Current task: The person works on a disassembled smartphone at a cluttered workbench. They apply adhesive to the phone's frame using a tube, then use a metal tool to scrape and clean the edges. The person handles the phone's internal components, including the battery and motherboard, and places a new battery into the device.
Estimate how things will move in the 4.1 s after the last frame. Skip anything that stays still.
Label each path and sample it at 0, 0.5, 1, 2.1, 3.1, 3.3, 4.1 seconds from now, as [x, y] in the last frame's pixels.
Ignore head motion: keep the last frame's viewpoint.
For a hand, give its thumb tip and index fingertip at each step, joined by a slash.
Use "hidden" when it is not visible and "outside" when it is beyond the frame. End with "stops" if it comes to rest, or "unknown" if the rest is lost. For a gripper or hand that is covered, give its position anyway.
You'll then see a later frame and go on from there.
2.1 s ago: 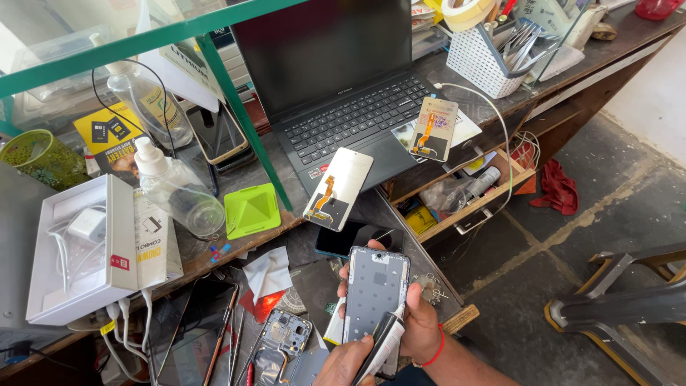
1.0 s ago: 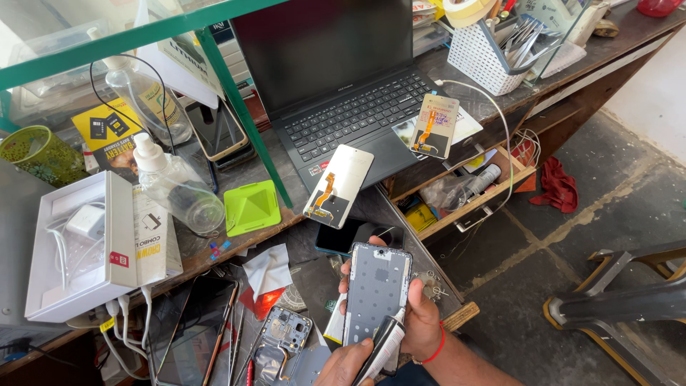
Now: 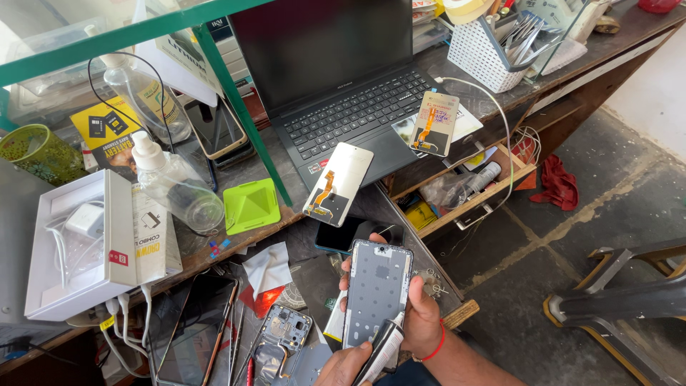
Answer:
adhesive tube: [381, 352] [380, 354] [379, 356] [378, 359] [379, 364] [379, 365] outside
left hand: [372, 371]/[366, 342] [371, 372]/[365, 344] [366, 371]/[363, 347] [366, 374]/[363, 348] [366, 379]/[364, 356] [366, 380]/[366, 358] outside/[340, 363]

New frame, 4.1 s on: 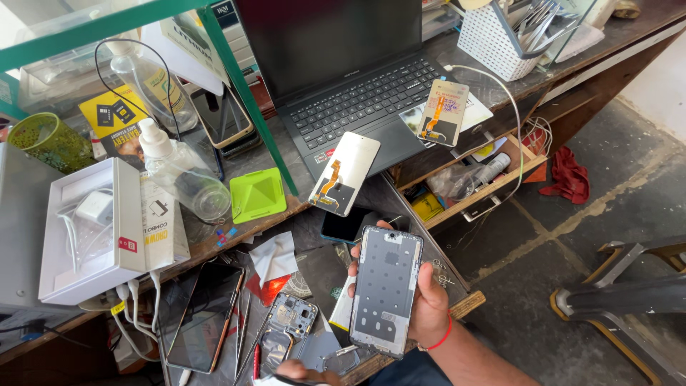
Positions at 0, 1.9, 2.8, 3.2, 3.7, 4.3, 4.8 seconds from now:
grey phone frame: [386, 292] [394, 292] [369, 329] [342, 342] stops
adhesive tube: [284, 382] hidden [255, 367] outside outside outside outside
right hand: [434, 263]/[378, 225] [448, 289]/[387, 232] [403, 264]/[357, 276] [392, 276]/[362, 273] [378, 315]/[368, 271] outside outside

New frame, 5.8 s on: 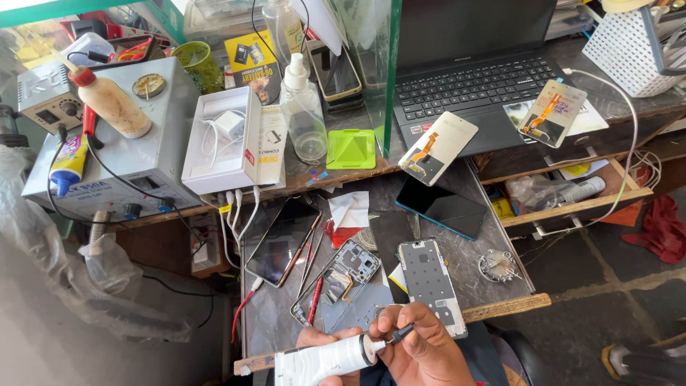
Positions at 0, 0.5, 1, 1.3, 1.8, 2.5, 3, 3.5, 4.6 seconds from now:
adhesive tube: [326, 359] [323, 359] [317, 359] [311, 367] [306, 372] [309, 371] [310, 370] [266, 293] [296, 298]
small black tube cap: [402, 332] [400, 331] [396, 329] [396, 329] [391, 329] [374, 345] [380, 351] hidden hidden
left hand: [332, 365]/[328, 341] [330, 367]/[326, 336] [328, 366]/[322, 337] [334, 383]/[319, 353] [336, 381]/[316, 358] [340, 384]/[323, 352] [338, 376]/[325, 344] [275, 312]/[258, 283] [393, 284]/[386, 263]
right hand: [412, 333]/[403, 320] [408, 333]/[400, 318] [400, 330]/[393, 318] [398, 330]/[391, 320] [396, 326]/[386, 320] [375, 344]/[382, 343] [370, 359]/[383, 352] [464, 285]/[450, 281] [493, 275]/[471, 254]

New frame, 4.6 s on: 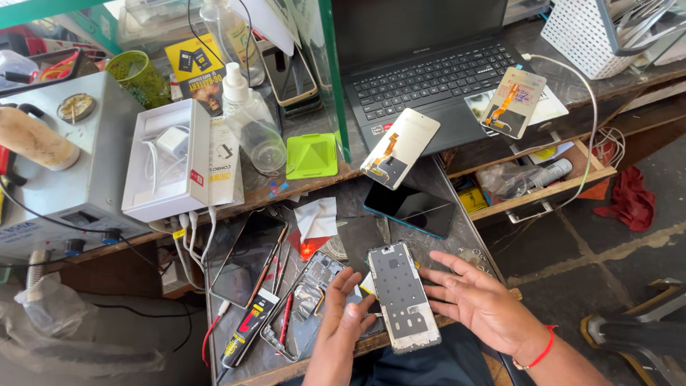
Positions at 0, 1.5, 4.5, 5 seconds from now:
grey phone frame: [403, 297] [467, 274] hidden hidden
yellow-edged phone battery: [368, 284] [393, 271] hidden outside
left hand: [350, 299]/[347, 273] [398, 304]/[372, 265] outside outside
right hand: [452, 278]/[432, 255] [497, 293]/[484, 254] unknown

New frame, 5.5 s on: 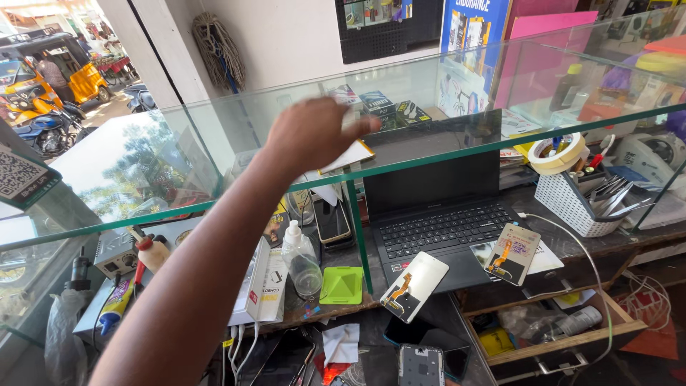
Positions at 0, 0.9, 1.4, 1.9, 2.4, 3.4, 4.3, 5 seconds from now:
grey phone frame: [421, 368] outside [503, 381] outside outside outside outside outside
yellow-edged phone battery: [345, 157] [376, 172] outside outside stops
metal tweezers: hidden [308, 373] [308, 373] [308, 373] [308, 373] [308, 373] [310, 361] outside
left hand: [376, 128]/[345, 115] [367, 177]/[375, 148] [403, 367]/[394, 326] [398, 382]/[398, 368] outside outside [301, 372]/[296, 376] outside
right hand: outside/[429, 359] outside/[458, 373] outside/[520, 365] outside/[485, 369] outside outside outside outside

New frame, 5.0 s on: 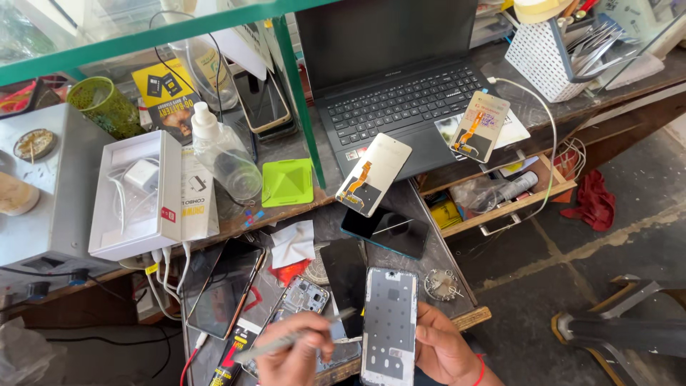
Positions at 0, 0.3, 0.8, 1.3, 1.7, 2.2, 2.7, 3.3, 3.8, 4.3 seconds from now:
grey phone frame: [389, 327] [386, 331] [387, 324] [385, 325] [386, 325] [384, 326] [397, 326] [418, 308] stops
metal tweezers: [292, 337] [353, 321] [369, 331] [368, 339] [367, 339] [357, 345] [295, 384] outside outside outside
left hand: [320, 334]/[322, 320] [378, 316]/[367, 309] [393, 311]/[381, 313] [395, 315]/[380, 319] [393, 315]/[378, 319] [377, 320]/[364, 329] [314, 366]/[301, 363] outside outside outside
right hand: [417, 328]/[390, 307] [414, 334]/[388, 316] [410, 342]/[385, 319] [401, 351]/[386, 315] [401, 350]/[387, 312] [401, 349]/[383, 317] [424, 337]/[407, 306] [444, 321]/[427, 292] stops

